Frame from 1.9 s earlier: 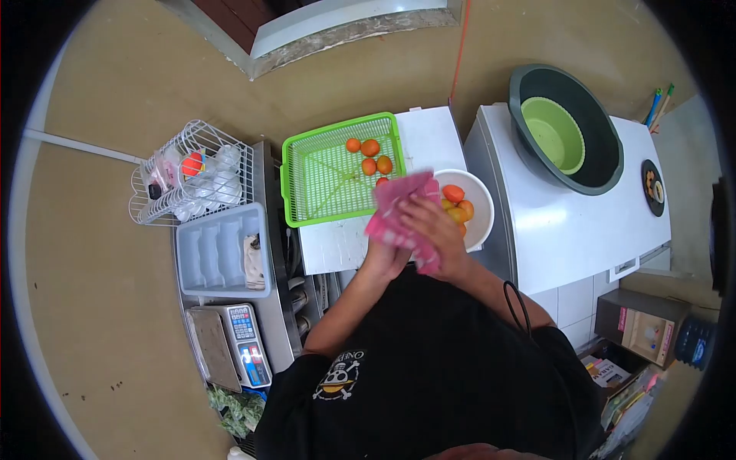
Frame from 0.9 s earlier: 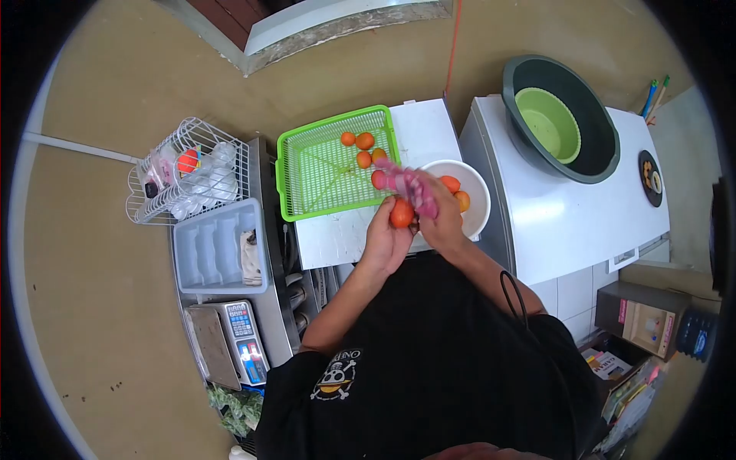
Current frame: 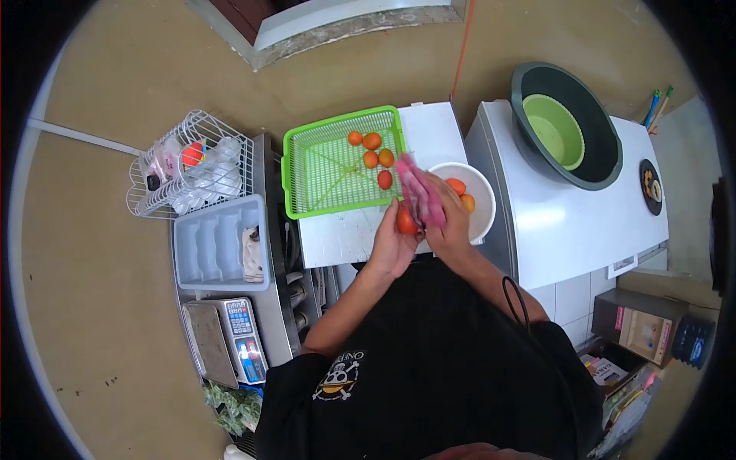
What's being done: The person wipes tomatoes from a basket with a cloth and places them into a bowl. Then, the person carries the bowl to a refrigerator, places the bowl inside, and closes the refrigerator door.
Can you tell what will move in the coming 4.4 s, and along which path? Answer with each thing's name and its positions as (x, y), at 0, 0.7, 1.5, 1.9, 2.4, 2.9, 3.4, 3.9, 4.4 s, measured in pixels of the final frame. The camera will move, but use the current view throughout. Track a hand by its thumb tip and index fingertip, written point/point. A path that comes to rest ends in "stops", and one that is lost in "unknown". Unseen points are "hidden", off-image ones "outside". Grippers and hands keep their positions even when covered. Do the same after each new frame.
pink checkered cloth: (420, 193) (399, 209) (404, 181) (400, 204) (503, 179) (543, 210) (505, 175) (404, 182) (426, 178)
red tomato: (406, 220) (395, 214) (383, 207) (413, 196) (442, 186) stops
red tomato: (385, 179) (385, 179) (385, 179) (385, 179) (385, 179) (384, 175) (402, 166) hidden hidden
left hand: (392, 199)/(413, 189) (387, 201)/(407, 191) (359, 187)/(392, 177) (391, 191)/(412, 183) (448, 183)/(440, 178) (383, 173)/(365, 172) (388, 154)/(407, 156) (394, 180)/(412, 176) (396, 175)/(416, 170)
right hand: (423, 206)/(420, 178) (411, 230)/(396, 205) (406, 199)/(395, 176) (411, 227)/(394, 204) (506, 186)/(502, 176) (556, 213)/(553, 208) (501, 181)/(502, 165) (419, 197)/(406, 168) (431, 205)/(421, 174)

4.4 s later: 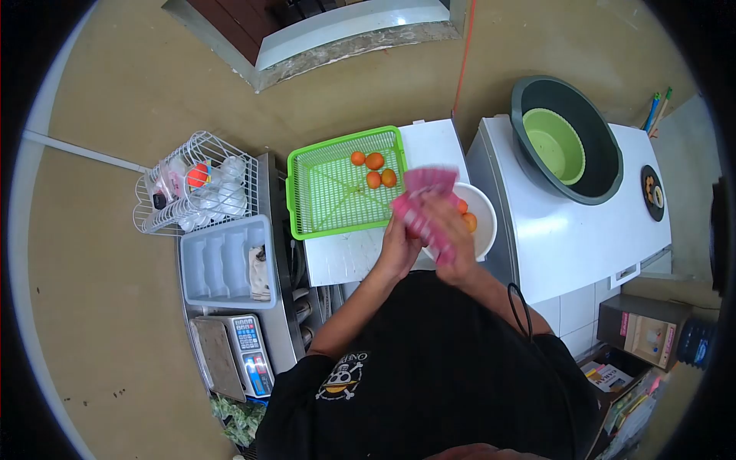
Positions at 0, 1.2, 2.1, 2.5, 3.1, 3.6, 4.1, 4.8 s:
pink checkered cloth: (425, 208) (415, 213) (408, 226) (417, 195) (431, 194) (409, 229) (433, 210) (434, 196)
red tomato: hidden hidden hidden (411, 221) (419, 222) (420, 224) (421, 226) (426, 226)
left hand: (397, 202)/(417, 196) (405, 207)/(422, 200) (402, 214)/(413, 201) (397, 208)/(412, 200) (404, 206)/(421, 198) (406, 218)/(423, 208) (402, 209)/(419, 205) (408, 213)/(428, 208)
right hand: (431, 233)/(421, 205) (427, 235)/(417, 212) (419, 242)/(409, 217) (421, 231)/(412, 206) (433, 216)/(427, 194) (420, 248)/(405, 225) (437, 230)/(429, 207) (439, 227)/(431, 199)

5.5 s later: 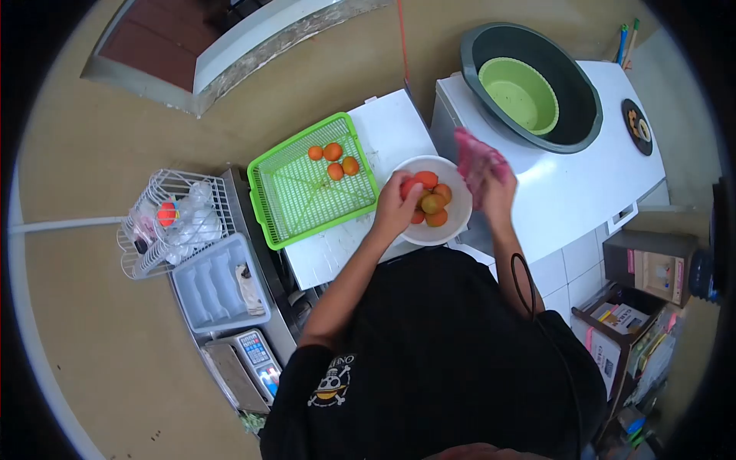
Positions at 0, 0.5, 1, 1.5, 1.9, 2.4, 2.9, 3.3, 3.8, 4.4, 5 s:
pink checkered cloth: (480, 162) (501, 197) (480, 175) (356, 228) (368, 184) (363, 222) (366, 225) (364, 209) (374, 218) (367, 220) (372, 195)
orange tomato: (335, 171) (336, 170) (325, 177) (347, 195) (368, 212) (368, 220) (369, 227) (370, 233) hidden hidden hidden
left hand: (423, 183)/(417, 173) (340, 177)/(321, 159) (322, 176)/(327, 172) (352, 219)/(359, 196) (344, 206)/(367, 191) (351, 209)/(367, 197) (347, 205)/(365, 191) (337, 208)/(363, 193) (352, 205)/(368, 199) (357, 211)/(374, 195) (360, 200)/(380, 186)
right hand: (489, 164)/(482, 151) (514, 196)/(513, 185) (488, 178)/(486, 161) (369, 255)/(344, 233) (379, 216)/(365, 190) (381, 228)/(360, 210) (383, 247)/(361, 225) (385, 222)/(367, 199) (389, 231)/(370, 206) (380, 239)/(360, 220) (389, 212)/(370, 190)

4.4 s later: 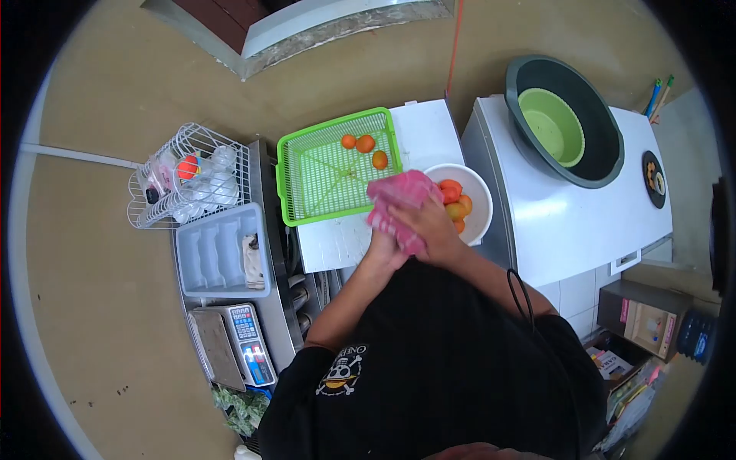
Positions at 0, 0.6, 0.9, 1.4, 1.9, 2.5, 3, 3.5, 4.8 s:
pink checkered cloth: (399, 207) (407, 186) (406, 188) (401, 205) (488, 173) (529, 210) (532, 200) (411, 167) (413, 204)
orange tomato: hidden hidden hidden hidden (432, 206) (440, 228) (440, 228) hidden hidden
left hand: (389, 198)/(407, 187) (392, 190)/(412, 182) (389, 194)/(411, 185) (392, 199)/(407, 185) (440, 207)/(435, 191) (423, 184)/(416, 169) (388, 158)/(368, 151) (403, 172)/(415, 158) (386, 190)/(407, 179)
right hand: (407, 229)/(393, 206) (420, 206)/(407, 180) (417, 214)/(405, 187) (416, 216)/(407, 195) (495, 175)/(492, 167) (539, 209)/(538, 201) (543, 200)/(542, 191) (420, 193)/(414, 163) (415, 227)/(407, 198)

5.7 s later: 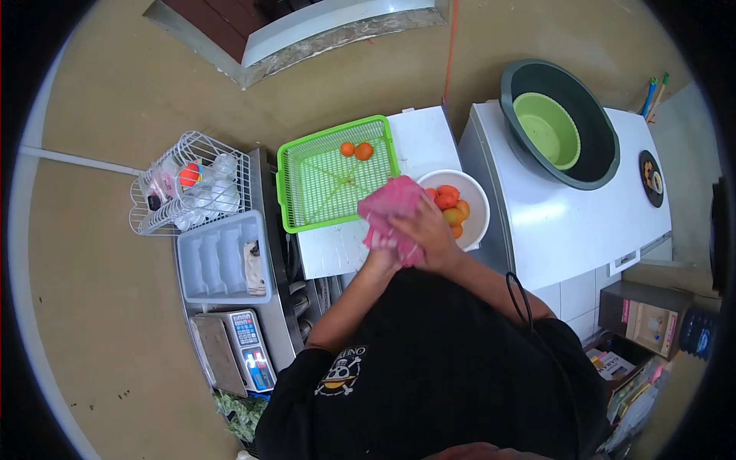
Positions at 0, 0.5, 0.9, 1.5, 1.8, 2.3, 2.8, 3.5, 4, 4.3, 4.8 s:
pink checkered cloth: (392, 216) (394, 217) (421, 178) (412, 191) (402, 208) (415, 195) (416, 185) (404, 186) (409, 188) (426, 175) (443, 177)
yellow-orange tomato: hidden hidden (399, 208) (399, 211) (399, 213) (398, 216) (400, 209) (395, 212) (401, 213) (405, 211) (416, 226)
left hand: (386, 205)/(399, 196) (382, 200)/(399, 188) (381, 190)/(399, 181) (381, 197)/(399, 189) (383, 200)/(397, 187) (384, 197)/(401, 186) (383, 193)/(401, 181) (380, 193)/(394, 182) (388, 194)/(407, 185) (389, 197)/(409, 190) (400, 200)/(421, 194)
right hand: (406, 241)/(393, 221) (405, 237)/(392, 217) (423, 198)/(422, 169) (414, 225)/(405, 202) (410, 239)/(398, 215) (419, 224)/(412, 195) (420, 202)/(416, 177) (407, 210)/(404, 184) (413, 213)/(411, 190) (417, 205)/(416, 181) (444, 214)/(438, 191)

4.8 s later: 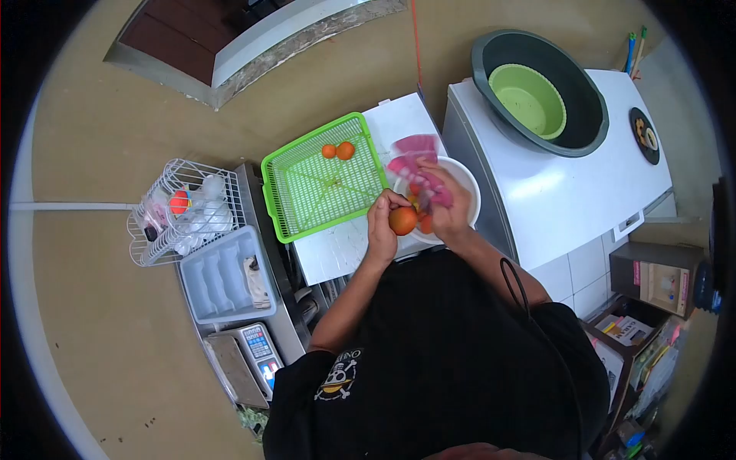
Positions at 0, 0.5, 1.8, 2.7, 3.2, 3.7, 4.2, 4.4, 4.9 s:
pink checkered cloth: (419, 168) (422, 189) (495, 188) (386, 195) (363, 226) (342, 236) (347, 237) (342, 237) (345, 232)
yellow-orange tomato: (403, 220) (404, 216) (461, 196) stops
small orange tomato: (329, 151) (329, 151) (328, 151) (392, 216) (382, 228) (373, 239) (363, 251) (362, 251) (357, 253)
left hand: (380, 197)/(402, 188) (388, 225)/(394, 178) (333, 163)/(327, 143) (379, 197)/(394, 188) (356, 222)/(371, 213) (353, 232)/(370, 226) (352, 223)/(371, 222) (359, 226)/(374, 220) (345, 238)/(357, 237)
right hand: (425, 206)/(415, 183) (436, 212)/(428, 185) (503, 184)/(497, 177) (390, 206)/(384, 190) (369, 243)/(355, 223) (348, 248)/(344, 227) (353, 251)/(352, 228) (348, 256)/(339, 232) (345, 242)/(343, 221)

